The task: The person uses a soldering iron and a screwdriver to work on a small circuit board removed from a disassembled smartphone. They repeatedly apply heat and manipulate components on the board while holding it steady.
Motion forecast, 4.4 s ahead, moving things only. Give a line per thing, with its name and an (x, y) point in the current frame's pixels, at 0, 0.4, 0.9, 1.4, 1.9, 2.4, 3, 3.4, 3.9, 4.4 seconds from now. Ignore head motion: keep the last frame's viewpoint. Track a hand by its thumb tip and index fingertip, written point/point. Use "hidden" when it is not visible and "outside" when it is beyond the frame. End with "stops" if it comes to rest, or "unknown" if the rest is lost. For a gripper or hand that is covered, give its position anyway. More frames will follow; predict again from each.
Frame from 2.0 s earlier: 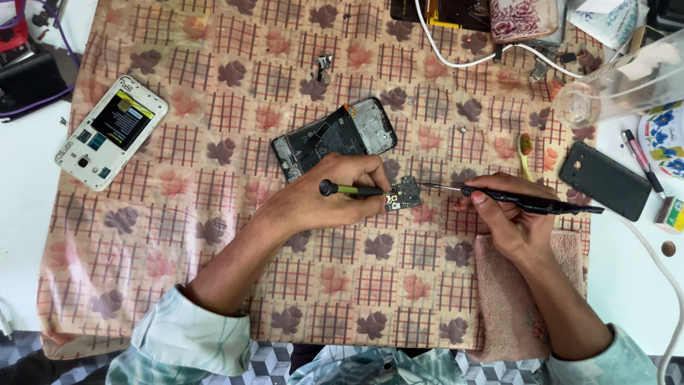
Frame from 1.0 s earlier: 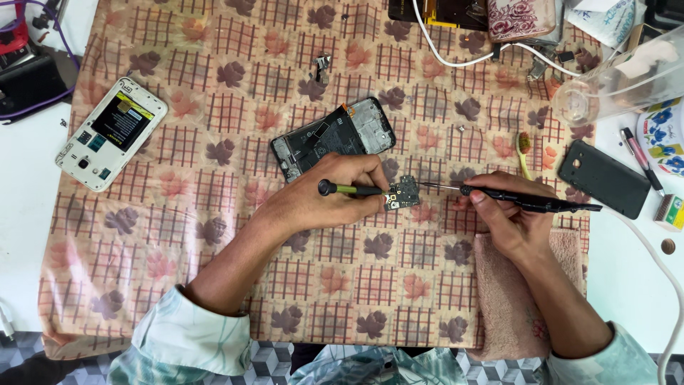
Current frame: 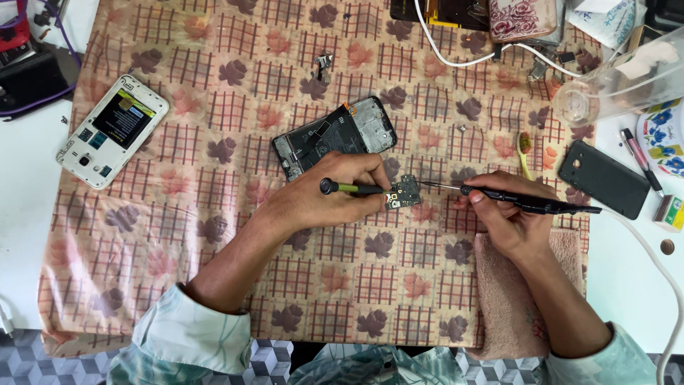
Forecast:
black soldering iron: (510, 197) (509, 199) (512, 196) (509, 201) (511, 199) (505, 210) (511, 200) stops

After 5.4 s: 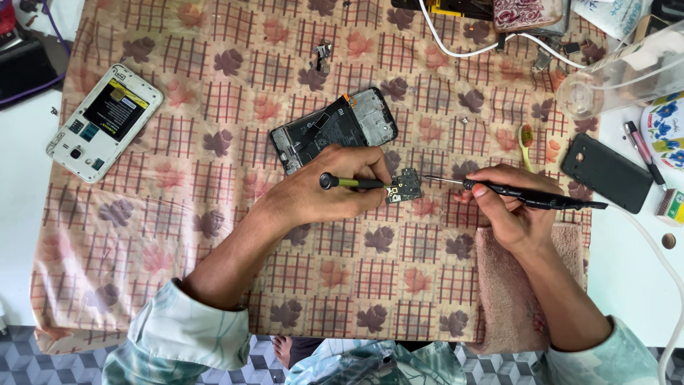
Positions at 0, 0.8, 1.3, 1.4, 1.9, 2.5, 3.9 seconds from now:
black soldering iron: (513, 191) (513, 190) (512, 191) (513, 191) (514, 191) (514, 191) (528, 183)
right hand: (478, 185)/(475, 174) (479, 181)/(475, 168) (478, 185)/(474, 172) (478, 184)/(474, 171) (479, 185)/(476, 172) (479, 184)/(475, 173) (509, 167)/(503, 160)

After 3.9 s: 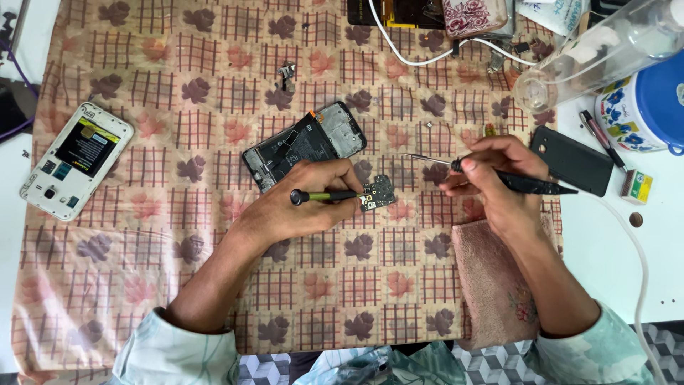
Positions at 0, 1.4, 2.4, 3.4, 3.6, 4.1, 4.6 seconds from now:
black soldering iron: (494, 175) (502, 198) (475, 211) stops
right hand: (475, 162)/(469, 156) (470, 179)/(472, 182) (445, 193)/(448, 198) stops

